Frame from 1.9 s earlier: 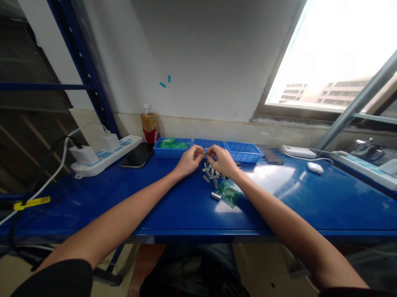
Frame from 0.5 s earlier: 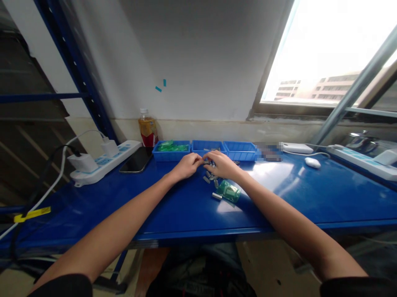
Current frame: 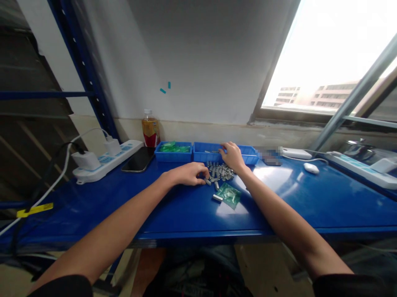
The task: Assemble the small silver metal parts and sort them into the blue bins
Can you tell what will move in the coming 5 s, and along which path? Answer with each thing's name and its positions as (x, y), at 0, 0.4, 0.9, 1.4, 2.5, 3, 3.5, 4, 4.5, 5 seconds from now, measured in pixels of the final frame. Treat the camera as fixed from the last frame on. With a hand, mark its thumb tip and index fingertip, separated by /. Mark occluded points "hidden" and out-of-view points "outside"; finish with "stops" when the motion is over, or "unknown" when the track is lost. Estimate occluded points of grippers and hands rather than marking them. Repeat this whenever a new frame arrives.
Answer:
green circuit board in plastic bag: (229, 196) (229, 196) (229, 196) (229, 196) (180, 149) (174, 147) hidden hidden hidden hidden
left hand: (206, 184)/(207, 182) (205, 159)/(205, 161) (207, 174)/(207, 174) (215, 170)/(211, 167) (186, 148)/(184, 153) (209, 167)/(208, 167) (212, 173)/(209, 173) (211, 161)/(210, 167) (206, 171)/(205, 173) (206, 168)/(205, 171)
right hand: (221, 148)/(219, 146) (207, 165)/(206, 162) (216, 151)/(217, 150) (216, 152)/(216, 151) (214, 177)/(212, 171) (216, 197)/(217, 199) (220, 148)/(220, 147) (215, 163)/(215, 162) (217, 158)/(214, 157) (210, 170)/(207, 169)

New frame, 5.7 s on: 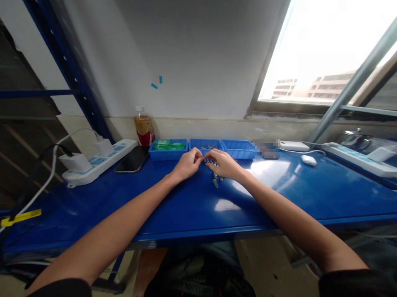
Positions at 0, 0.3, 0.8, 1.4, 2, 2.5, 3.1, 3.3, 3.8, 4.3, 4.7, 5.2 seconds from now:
left hand: (203, 159)/(201, 159) (204, 155)/(203, 155) (201, 165)/(202, 163) (211, 153)/(208, 152) (214, 157)/(214, 154) (232, 162)/(227, 164) (217, 157)/(211, 148) (215, 157)/(211, 152) (199, 165)/(200, 165) (207, 158)/(206, 157) (203, 165)/(201, 166) (200, 159)/(200, 160)
right hand: (208, 163)/(205, 159) (209, 160)/(206, 158) (216, 148)/(216, 147) (216, 160)/(215, 157) (224, 141)/(225, 142) (234, 149)/(236, 151) (216, 161)/(213, 156) (214, 162)/(211, 160) (229, 148)/(228, 144) (213, 151)/(212, 151) (216, 152)/(216, 149) (208, 162)/(207, 165)

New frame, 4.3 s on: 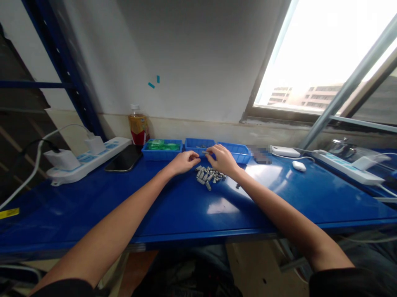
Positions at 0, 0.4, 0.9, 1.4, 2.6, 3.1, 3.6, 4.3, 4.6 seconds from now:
left hand: (201, 161)/(200, 159) (197, 167)/(195, 168) (194, 161)/(194, 162) (203, 167)/(202, 165) (196, 174)/(193, 171) (199, 160)/(196, 153) (203, 185)/(199, 177) (207, 165)/(200, 168) (199, 172)/(200, 172)
right hand: (207, 154)/(207, 153) (210, 154)/(210, 152) (202, 164)/(201, 167) (211, 142)/(210, 143) (201, 170)/(200, 167) (203, 164)/(200, 153) (210, 147)/(210, 140) (207, 154)/(209, 154) (210, 147)/(212, 146)

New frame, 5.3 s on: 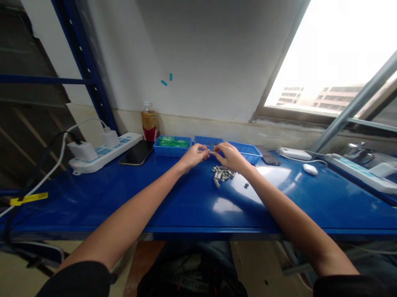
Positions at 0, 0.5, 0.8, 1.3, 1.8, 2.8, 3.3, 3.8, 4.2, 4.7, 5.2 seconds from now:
left hand: (209, 152)/(207, 150) (212, 161)/(211, 162) (213, 159)/(214, 162) (209, 167)/(211, 167) (209, 161)/(207, 163) (214, 157)/(211, 161) (217, 160)/(218, 157) (216, 158)/(211, 154) (220, 168)/(220, 164) (210, 161)/(210, 162) (216, 175)/(215, 170)
right hand: (215, 153)/(213, 153) (214, 164)/(211, 160) (217, 156)/(217, 155) (226, 151)/(227, 150) (211, 167)/(208, 160) (214, 163)/(213, 160) (225, 152)/(222, 150) (216, 160)/(213, 157) (227, 147)/(228, 149) (214, 162)/(215, 158) (234, 147)/(233, 146)

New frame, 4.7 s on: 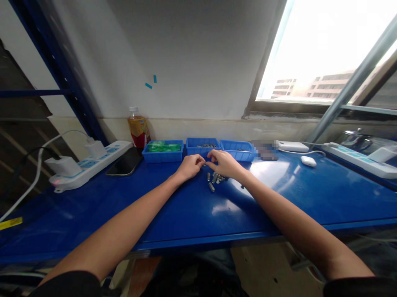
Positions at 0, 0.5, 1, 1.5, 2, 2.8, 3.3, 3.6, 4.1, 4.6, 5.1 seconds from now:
left hand: (204, 164)/(204, 164) (210, 178)/(209, 172) (209, 147)/(208, 145) (211, 163)/(210, 159) (214, 189)/(213, 181) (205, 158)/(203, 149) (208, 164)/(213, 161) (210, 170)/(214, 172) (217, 178)/(219, 176) (213, 166)/(212, 165) (211, 180)/(209, 177)
right hand: (207, 163)/(208, 159) (227, 146)/(226, 145) (220, 163)/(218, 162) (220, 165)/(215, 168) (219, 172)/(215, 167) (223, 153)/(221, 153) (220, 175)/(220, 174) (223, 176)/(220, 179) (231, 144)/(233, 145) (217, 168)/(214, 164) (234, 146)/(236, 147)

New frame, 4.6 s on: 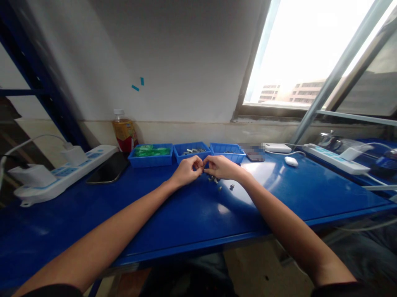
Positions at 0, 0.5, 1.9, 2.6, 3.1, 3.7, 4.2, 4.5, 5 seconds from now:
left hand: (203, 169)/(202, 169) (201, 184)/(199, 181) (202, 166)/(204, 165) (201, 165)/(197, 164) (208, 178)/(211, 175) (203, 164)/(201, 162) (207, 167)/(206, 172) (201, 157)/(203, 167) (204, 176)/(204, 175)
right hand: (207, 172)/(204, 168) (223, 149)/(225, 150) (210, 157)/(212, 154) (202, 168)/(200, 166) (224, 149)/(226, 149) (206, 160)/(206, 160) (211, 159)/(209, 157) (205, 162)/(204, 162) (216, 152)/(217, 153)

